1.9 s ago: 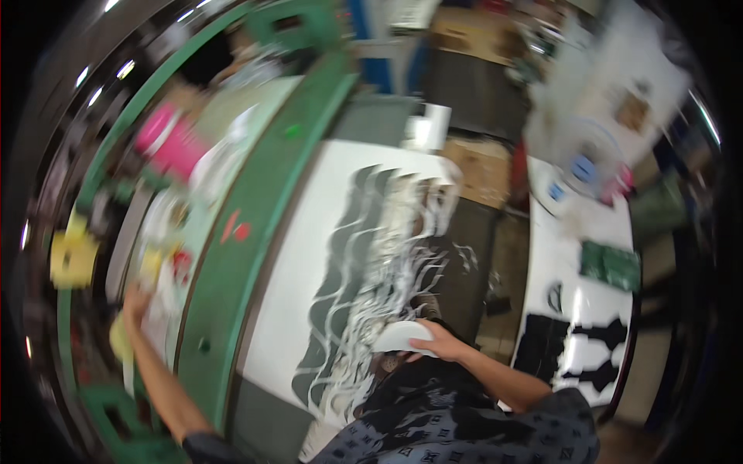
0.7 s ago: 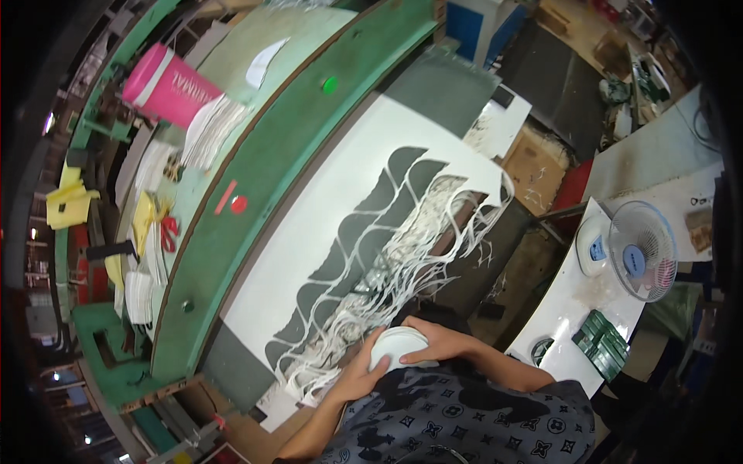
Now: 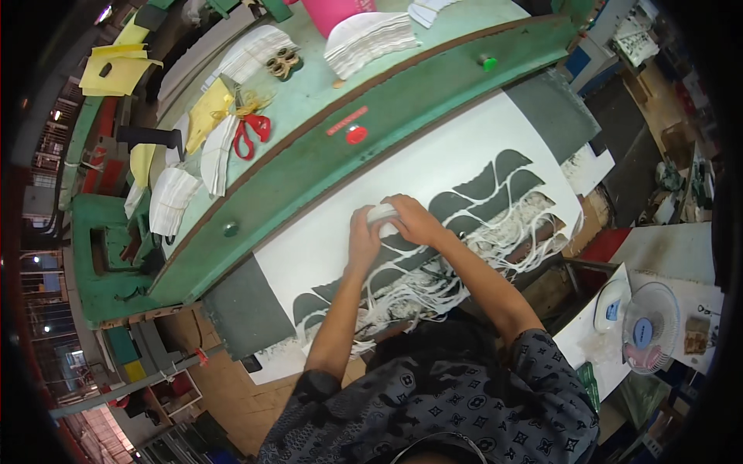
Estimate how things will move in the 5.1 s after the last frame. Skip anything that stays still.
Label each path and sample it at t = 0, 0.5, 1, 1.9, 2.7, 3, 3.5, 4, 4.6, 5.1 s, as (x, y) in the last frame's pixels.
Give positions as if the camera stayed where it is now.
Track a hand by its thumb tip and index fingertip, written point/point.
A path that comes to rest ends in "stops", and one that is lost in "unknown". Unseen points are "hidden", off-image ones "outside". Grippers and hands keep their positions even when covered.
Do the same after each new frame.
stack of white half-moon cut pieces: (382, 218) (386, 220) (370, 248) (310, 279) (352, 337) (436, 353) (495, 351) (507, 345) (519, 370) (530, 385)
banded bundle of white half-moon pieces: (217, 154) (217, 154) (217, 154) (231, 142) (421, 323) (472, 342) (533, 377) (534, 390) (521, 389) (530, 400)
left hand: (381, 221)/(372, 204) (387, 230)/(375, 210) (375, 251)/(357, 224) (313, 286)/(295, 268) (349, 342)/(345, 320) (432, 357)/(438, 338) (504, 350)/(506, 337) (516, 342)/(519, 330) (517, 349)/(522, 333) (517, 371)/(539, 352)
right hand: (393, 220)/(386, 200) (383, 229)/(382, 209) (380, 256)/(363, 237) (242, 140)/(217, 121) (415, 320)/(411, 311) (463, 340)/(462, 329) (527, 377)/(528, 362) (535, 379)/(538, 372) (543, 386)/(546, 383) (555, 380)/(561, 377)

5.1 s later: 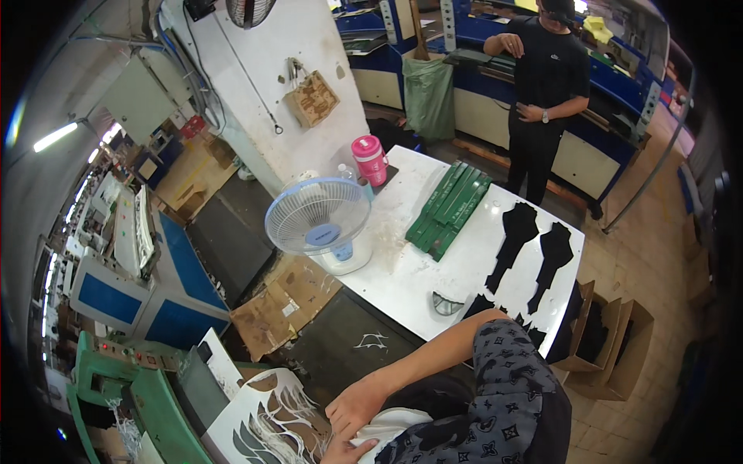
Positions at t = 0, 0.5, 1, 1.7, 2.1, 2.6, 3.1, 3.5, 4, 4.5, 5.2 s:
stack of white half-moon cut pieces: (381, 433) (374, 437) (366, 442) (344, 439) (379, 447) outside outside outside outside outside outside
thin yellow rubber band: hidden hidden hidden (346, 437) (373, 449) outside outside hidden hidden hidden hidden
left hand: (376, 444)/(361, 419) (371, 448)/(345, 424) (363, 450)/(348, 431) (333, 446)/(327, 438) (379, 452)/(353, 441) outside outside outside outside outside outside
right hand: (352, 436)/(349, 431) (349, 445)/(333, 441) (374, 456)/(354, 435) (342, 438)/(334, 423) (380, 458)/(371, 447) outside outside outside outside outside outside

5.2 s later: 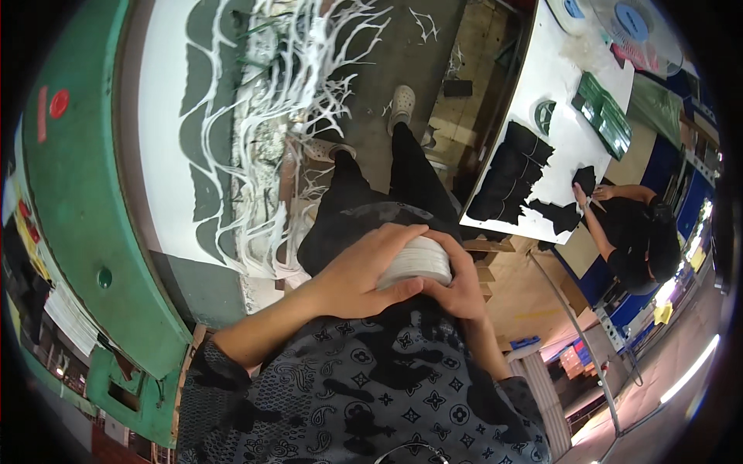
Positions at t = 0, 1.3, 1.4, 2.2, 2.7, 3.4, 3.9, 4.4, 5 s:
stack of white half-moon cut pieces: (416, 262) (377, 184) (375, 184) (380, 190) (387, 182) (591, 220) (383, 215) (331, 235) (424, 144)
thin yellow rubber band: hidden (308, 133) (307, 135) (305, 131) (327, 134) (540, 193) (417, 216) (332, 233) (429, 141)
left hand: (417, 286)/(421, 221) (306, 131)/(304, 132) (306, 132)/(304, 133) (303, 132)/(300, 131) (336, 127)/(334, 122) (477, 213)/(480, 234) (381, 270)/(332, 192) (351, 250)/(317, 210) (407, 179)/(381, 121)
right hand: (412, 280)/(422, 232) (376, 187)/(379, 182) (376, 187)/(378, 182) (382, 191)/(383, 187) (390, 186)/(390, 177) (600, 212)/(573, 186) (386, 246)/(358, 197) (340, 256)/(320, 226) (453, 169)/(461, 120)

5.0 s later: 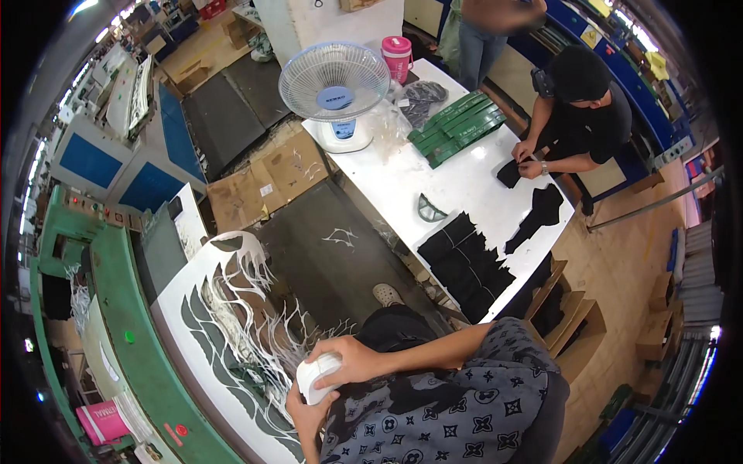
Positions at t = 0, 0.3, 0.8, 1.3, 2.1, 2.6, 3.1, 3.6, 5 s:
stack of white half-moon cut pieces: (318, 377) (323, 333) (355, 291) (361, 313) (321, 286) (326, 273) (320, 280) (323, 287) (346, 347)
thin yellow rubber band: (319, 374) hidden hidden hidden (322, 282) hidden hidden hidden hidden
left hand: (336, 391)/(309, 375) (327, 346)/(297, 331) (320, 302)/(314, 290) (358, 315)/(348, 304) (330, 300)/(302, 293) (332, 288)/(295, 277) (315, 296)/(293, 290) (319, 305)/(299, 294) (358, 361)/(336, 349)
right hand: (319, 385)/(310, 361) (320, 328)/(315, 312) (352, 284)/(342, 273) (364, 325)/(350, 306) (327, 286)/(323, 266) (328, 270)/(327, 252) (325, 271)/(322, 255) (325, 280)/(319, 266) (343, 355)/(328, 339)

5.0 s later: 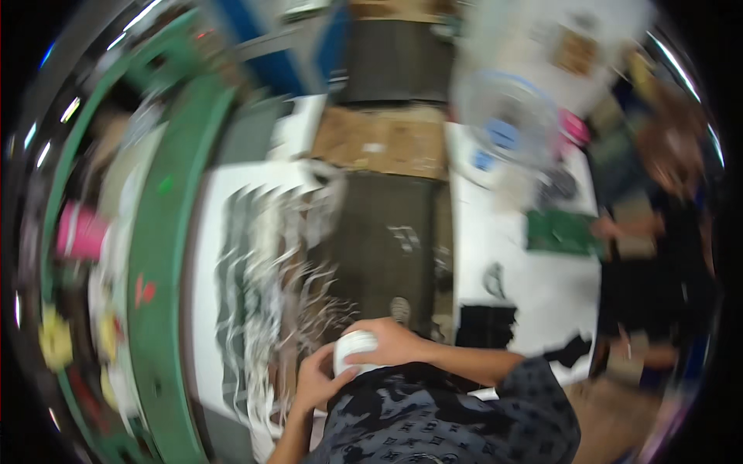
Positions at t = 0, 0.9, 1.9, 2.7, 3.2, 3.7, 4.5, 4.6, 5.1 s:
stack of white half-moon cut pieces: (356, 351) (106, 302) hidden hidden hidden hidden hidden hidden (104, 301)
left hand: (355, 369)/(344, 344) (101, 320)/(107, 319) (185, 275)/(176, 263) (329, 294)/(326, 276) (363, 300)/(366, 287) (336, 325)/(326, 317) (347, 295)/(333, 289) (344, 300)/(329, 293) (303, 278)/(294, 274)
right hand: (351, 359)/(348, 333) (310, 334)/(312, 314) (439, 339)/(442, 337) (511, 275)/(532, 307) (508, 277)/(532, 308) (538, 237)/(542, 241) (535, 199)/(549, 206) (536, 204)/(546, 206) (436, 268)/(440, 264)

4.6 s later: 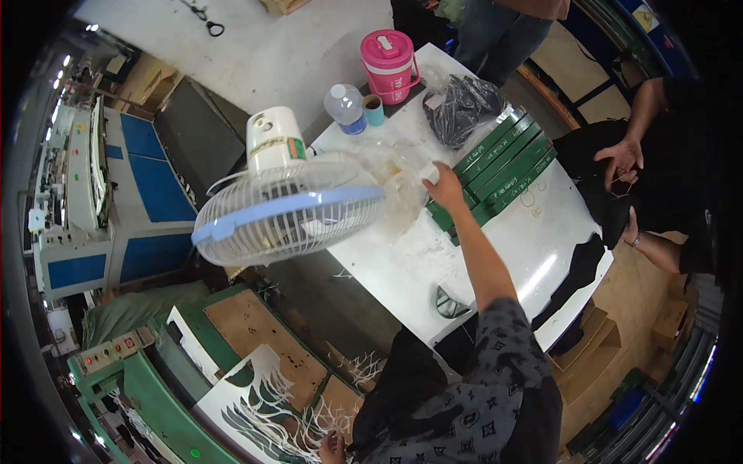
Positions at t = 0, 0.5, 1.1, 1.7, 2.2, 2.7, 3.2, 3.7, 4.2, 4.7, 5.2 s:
white sheet with wavy cutouts: (255, 408) (255, 408) (255, 408) (255, 408) (255, 408) (255, 408) (255, 408) (255, 408) (255, 408) (303, 436) (304, 428)
gray-green sliding cutting board: (330, 433) (330, 433) (330, 433) (330, 433) (330, 433) (330, 433) (330, 433) (330, 433) (330, 433) (330, 449) (329, 445)
left hand: (344, 437)/(334, 432) (309, 446)/(304, 445) (311, 455)/(303, 458) outside outside outside outside outside outside outside outside
right hand: (419, 182)/(433, 166) (377, 371)/(377, 364) (364, 374)/(373, 371) (309, 449)/(302, 444) outside outside outside outside outside outside outside

